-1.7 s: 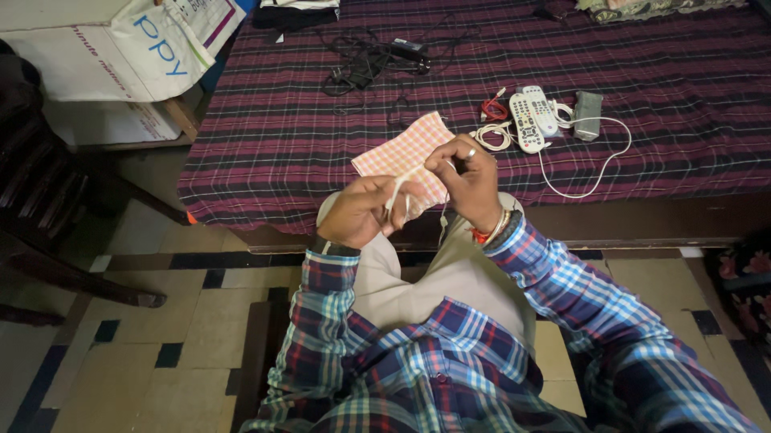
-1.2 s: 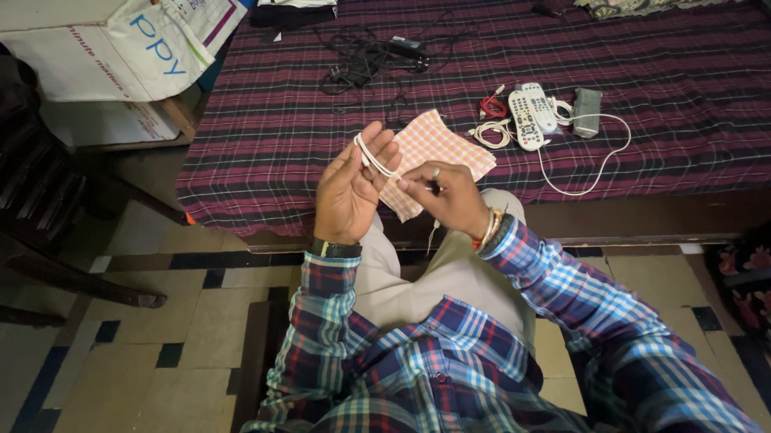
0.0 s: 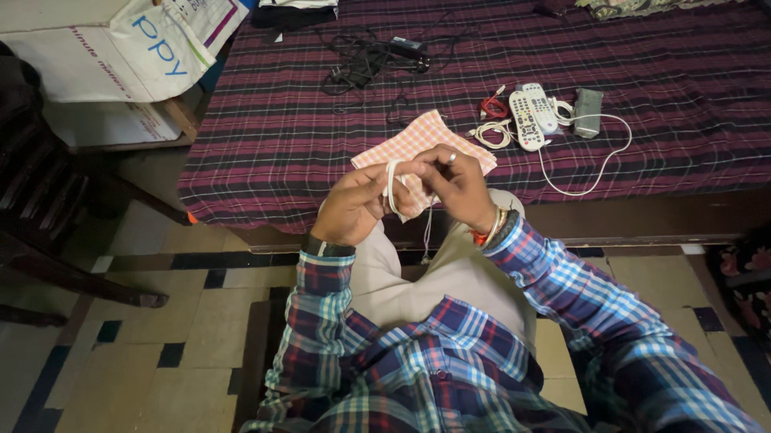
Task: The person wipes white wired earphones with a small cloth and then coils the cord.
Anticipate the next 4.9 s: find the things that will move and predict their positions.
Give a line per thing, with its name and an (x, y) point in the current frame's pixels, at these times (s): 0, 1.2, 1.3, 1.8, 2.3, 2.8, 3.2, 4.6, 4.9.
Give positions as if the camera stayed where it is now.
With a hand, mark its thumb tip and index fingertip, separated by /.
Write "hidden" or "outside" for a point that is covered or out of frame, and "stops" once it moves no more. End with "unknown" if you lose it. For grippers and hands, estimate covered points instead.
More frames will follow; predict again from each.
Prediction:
white wired earphones: (394, 188) (387, 177) (388, 178) (405, 198) (406, 196) (366, 167) (358, 158) (389, 178) (390, 178)
left hand: (380, 171)/(414, 169) (375, 156)/(380, 130) (375, 155)/(379, 131) (405, 185)/(419, 191) (400, 184)/(425, 190) (347, 156)/(372, 137) (338, 145)/(355, 124) (364, 162)/(380, 174) (366, 161)/(379, 174)
right hand: (419, 168)/(416, 166) (409, 196)/(395, 197) (411, 198)/(401, 202) (433, 157)/(421, 174) (433, 153)/(432, 167) (427, 159)/(422, 164) (404, 196)/(400, 201) (413, 179)/(408, 176) (410, 184)/(403, 179)

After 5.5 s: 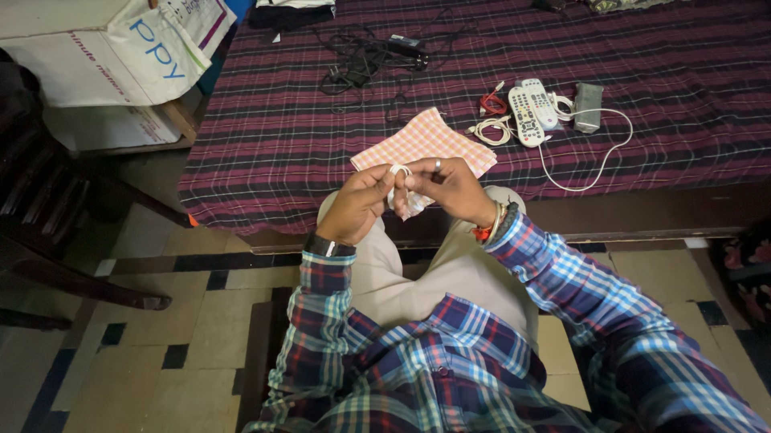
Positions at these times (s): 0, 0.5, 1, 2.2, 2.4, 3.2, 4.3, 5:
white wired earphones: (399, 184) (398, 185) (403, 183) (391, 176) (386, 176) (410, 185) (353, 152) (401, 175)
left hand: (387, 170)/(406, 183) (391, 169)/(409, 175) (392, 171)/(403, 177) (381, 164)/(392, 171) (378, 164)/(386, 167) (397, 169)/(411, 183) (337, 147)/(354, 145) (392, 162)/(406, 164)
right hand: (410, 180)/(398, 177) (411, 173)/(402, 172) (412, 173)/(404, 169) (412, 178)/(408, 179) (411, 182)/(410, 175) (420, 170)/(412, 164) (427, 184)/(423, 184) (421, 165)/(414, 160)

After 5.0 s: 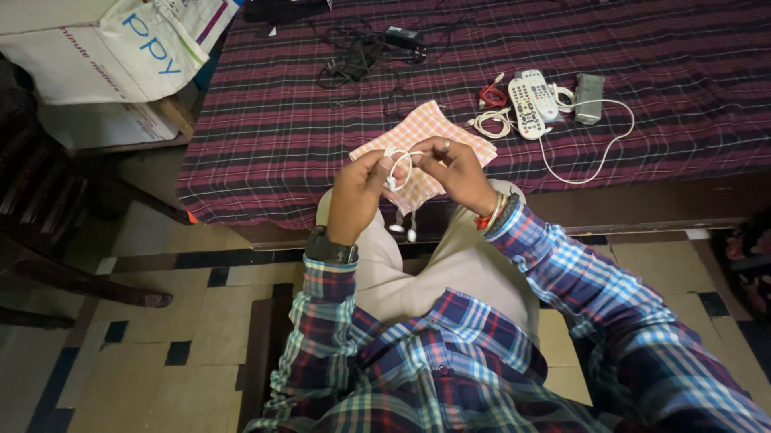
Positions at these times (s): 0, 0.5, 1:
white wired earphones: (399, 171) (365, 146) (395, 158)
left hand: (390, 158)/(404, 160) (351, 142)/(365, 131) (392, 155)/(400, 148)
right hand: (419, 160)/(412, 155) (409, 185)/(400, 174) (414, 164)/(408, 164)

